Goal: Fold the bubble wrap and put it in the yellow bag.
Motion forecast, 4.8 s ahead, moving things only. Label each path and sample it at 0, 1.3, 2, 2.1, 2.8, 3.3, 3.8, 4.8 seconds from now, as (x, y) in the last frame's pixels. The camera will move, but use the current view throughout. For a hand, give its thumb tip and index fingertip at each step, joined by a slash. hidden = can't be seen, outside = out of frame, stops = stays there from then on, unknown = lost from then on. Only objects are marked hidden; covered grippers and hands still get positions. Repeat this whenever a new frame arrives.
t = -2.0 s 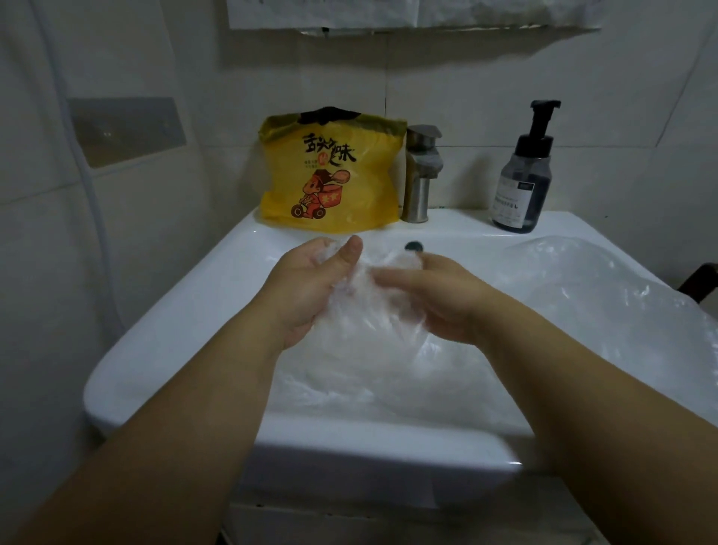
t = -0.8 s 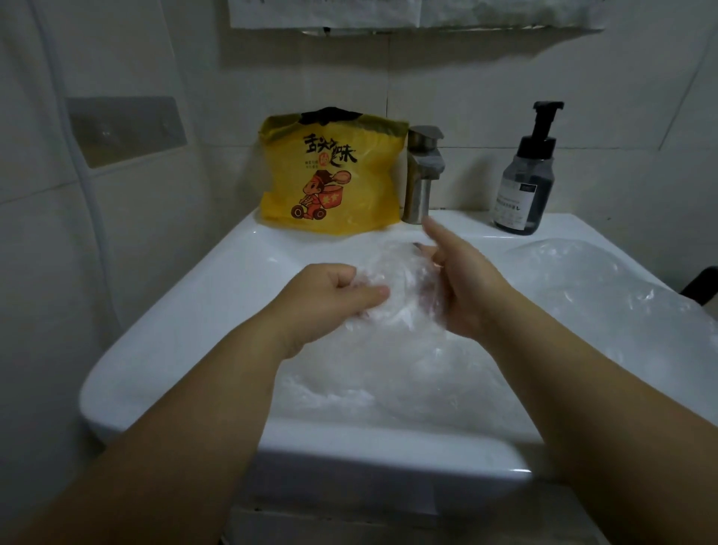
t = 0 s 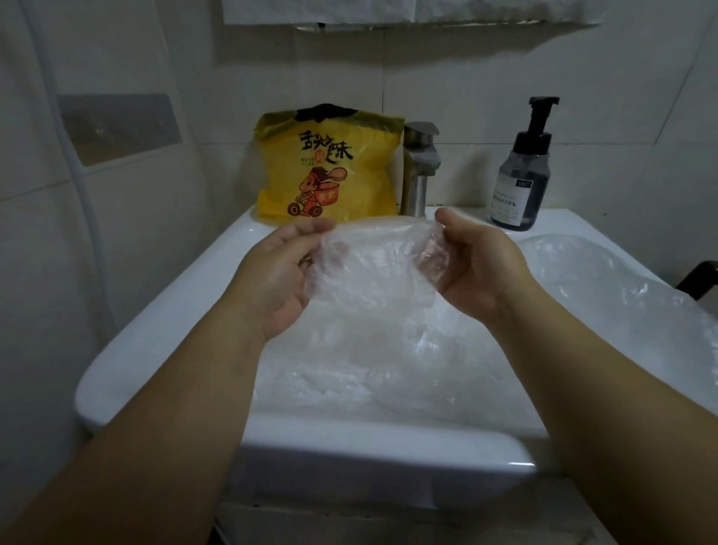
clear bubble wrap sheet: (376, 262) (363, 240) (309, 228) (308, 225) (337, 215) (311, 251) (320, 246) (367, 264)
left hand: (324, 237)/(334, 221) (327, 250)/(321, 238) (336, 239)/(344, 242) (334, 236)/(346, 240) (336, 205)/(349, 210) (322, 218)/(329, 221) (314, 246)/(321, 246) (361, 282)/(380, 253)
right hand: (431, 224)/(423, 211) (419, 234)/(413, 237) (348, 276)/(346, 282) (356, 259)/(349, 280) (362, 262)/(355, 265) (346, 301)/(358, 319) (375, 260)/(350, 234) (369, 264)/(371, 267)

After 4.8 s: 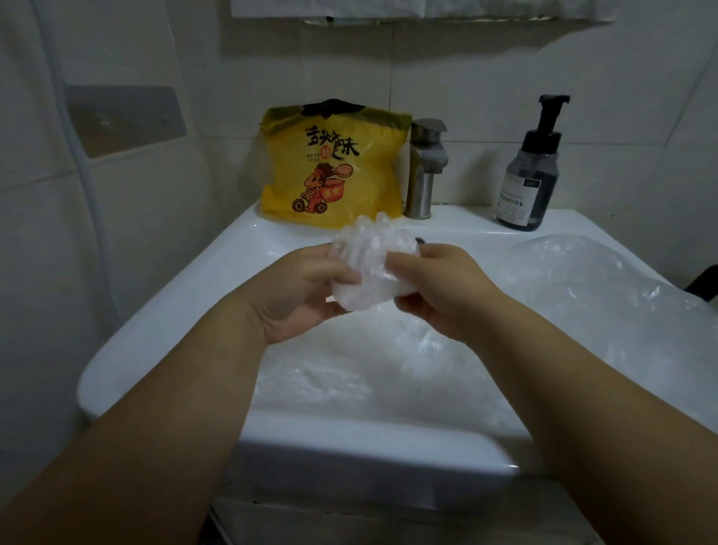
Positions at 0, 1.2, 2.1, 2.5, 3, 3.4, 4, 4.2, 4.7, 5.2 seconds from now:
clear bubble wrap sheet: (372, 262) (375, 272) (371, 272) (366, 247) (324, 235) (348, 247) (380, 259) (382, 262) (361, 244) (323, 244)
left hand: (367, 280)/(386, 251) (339, 249)/(359, 252) (365, 276)/(363, 249) (346, 232)/(345, 237) (356, 221)/(398, 245) (338, 217)/(346, 234) (354, 253)/(364, 250) (349, 259)/(367, 256) (351, 242)/(344, 216) (341, 212)/(382, 240)
right hand: (374, 262)/(376, 265) (408, 248)/(385, 257) (380, 280)/(379, 244) (387, 242)/(384, 272) (351, 253)/(352, 291) (366, 252)/(359, 278) (413, 255)/(400, 250) (403, 236)/(398, 254) (384, 260)/(388, 281) (341, 267)/(337, 293)

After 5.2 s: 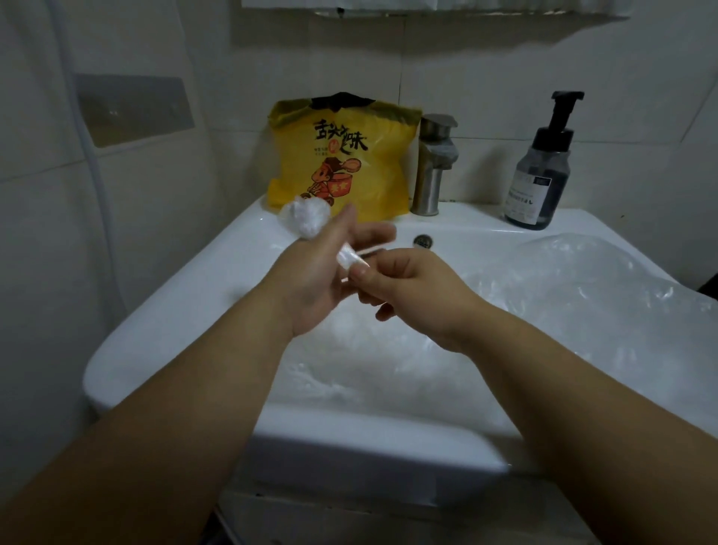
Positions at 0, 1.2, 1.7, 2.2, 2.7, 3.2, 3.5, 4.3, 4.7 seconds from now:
clear bubble wrap sheet: (331, 238) (286, 171) (306, 73) hidden hidden hidden hidden hidden hidden
clear bubble wrap sheet: hidden hidden hidden hidden (357, 324) (355, 297) (423, 228) (352, 239) (376, 227)
left hand: (349, 206)/(390, 235) (208, 87)/(242, 124) (229, 40)/(235, 64) (263, 115)/(262, 111) (358, 322)/(326, 280) (361, 219)/(372, 235) (355, 278)/(341, 218) (334, 232)/(347, 224) (333, 225)/(328, 254)
right hand: (348, 261)/(344, 288) (313, 175)/(306, 205) (345, 54)/(339, 67) (347, 54)/(355, 44) (396, 264)/(395, 275) (360, 285)/(361, 288) (430, 216)/(403, 214) (378, 249)/(373, 261) (418, 227)/(413, 228)

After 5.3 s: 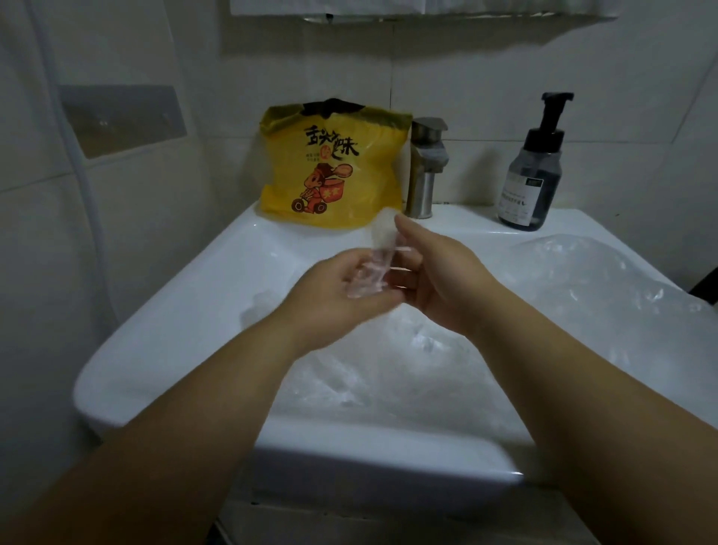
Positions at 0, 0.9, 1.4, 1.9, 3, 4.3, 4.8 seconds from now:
clear bubble wrap sheet: (378, 258) (390, 273) (373, 277) (398, 286) (391, 258) (347, 224) (362, 243)
left hand: (401, 281)/(393, 257) (369, 252)/(358, 272) (336, 223)/(328, 247) (358, 264)/(341, 209) (384, 315)/(386, 286) (288, 207)/(304, 211) (298, 223)/(289, 202)
right hand: (390, 221)/(372, 239) (446, 198)/(415, 218) (421, 209)/(398, 214) (390, 216)/(383, 243) (428, 206)/(403, 214) (411, 239)/(399, 216) (428, 239)/(417, 217)

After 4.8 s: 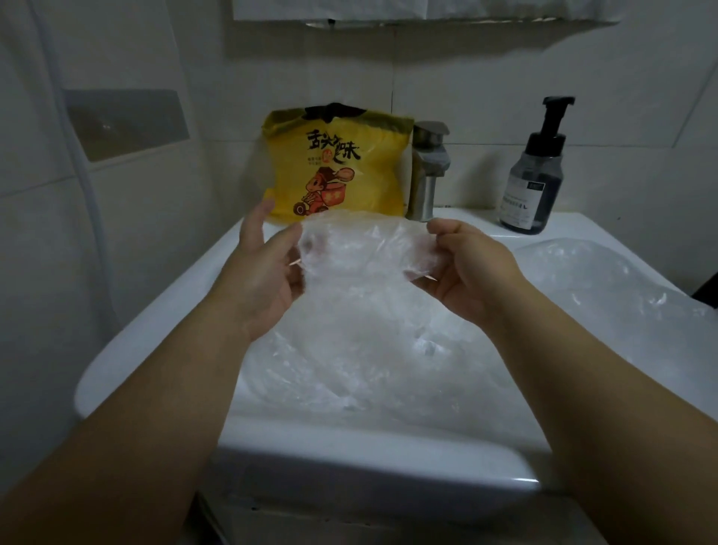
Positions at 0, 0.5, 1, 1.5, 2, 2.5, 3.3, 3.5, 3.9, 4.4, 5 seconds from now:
clear bubble wrap sheet: (365, 247) (358, 255) (374, 259) (324, 245) (303, 242) (296, 246) (343, 272) (355, 269) (358, 280) (359, 249) (374, 275)
left hand: (300, 226)/(291, 206) (325, 264)/(320, 248) (360, 271)/(347, 264) (317, 224)/(329, 232) (362, 245)/(374, 261) (279, 215)/(288, 214) (353, 274)/(362, 268) (347, 282)/(365, 250) (369, 267)/(361, 247) (331, 241)/(343, 236) (332, 269)/(345, 271)
right hand: (431, 243)/(420, 221) (404, 263)/(406, 230) (424, 222)/(411, 219) (372, 281)/(360, 270) (341, 278)/(342, 278) (346, 299)/(351, 297) (330, 274)/(334, 280) (341, 269)/(377, 242) (349, 293)/(387, 239) (373, 251)/(361, 242) (405, 228)/(381, 252)

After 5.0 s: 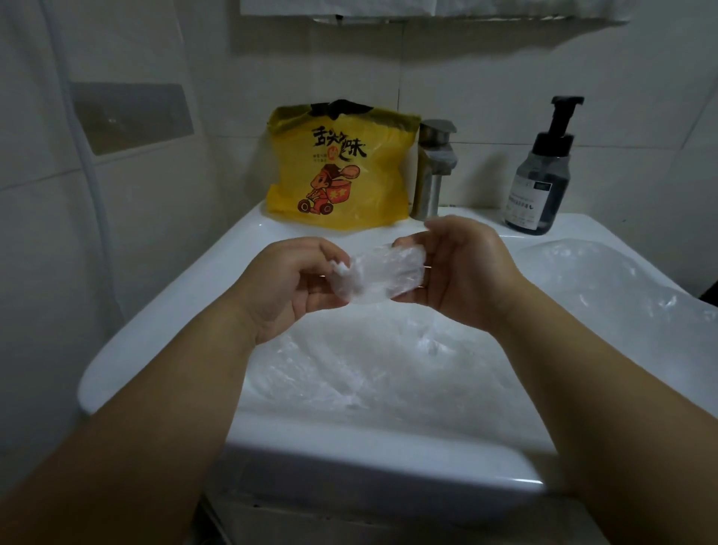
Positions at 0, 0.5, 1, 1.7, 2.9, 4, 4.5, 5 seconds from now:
clear bubble wrap sheet: (379, 273) (363, 274) (366, 268) (370, 261) (335, 230) (364, 264) (371, 265) (358, 260)
left hand: (337, 267)/(351, 268) (367, 287)/(353, 263) (380, 239)/(333, 222) (350, 253)/(368, 242) (391, 240)/(399, 258) (345, 250)/(351, 258) (331, 268)/(352, 263) (346, 258)/(340, 244)
right hand: (411, 226)/(387, 249) (374, 286)/(371, 248) (371, 278)/(370, 233) (374, 274)/(372, 243) (362, 252)/(347, 269) (383, 259)/(374, 261) (398, 255)/(389, 258) (379, 269)/(374, 277)

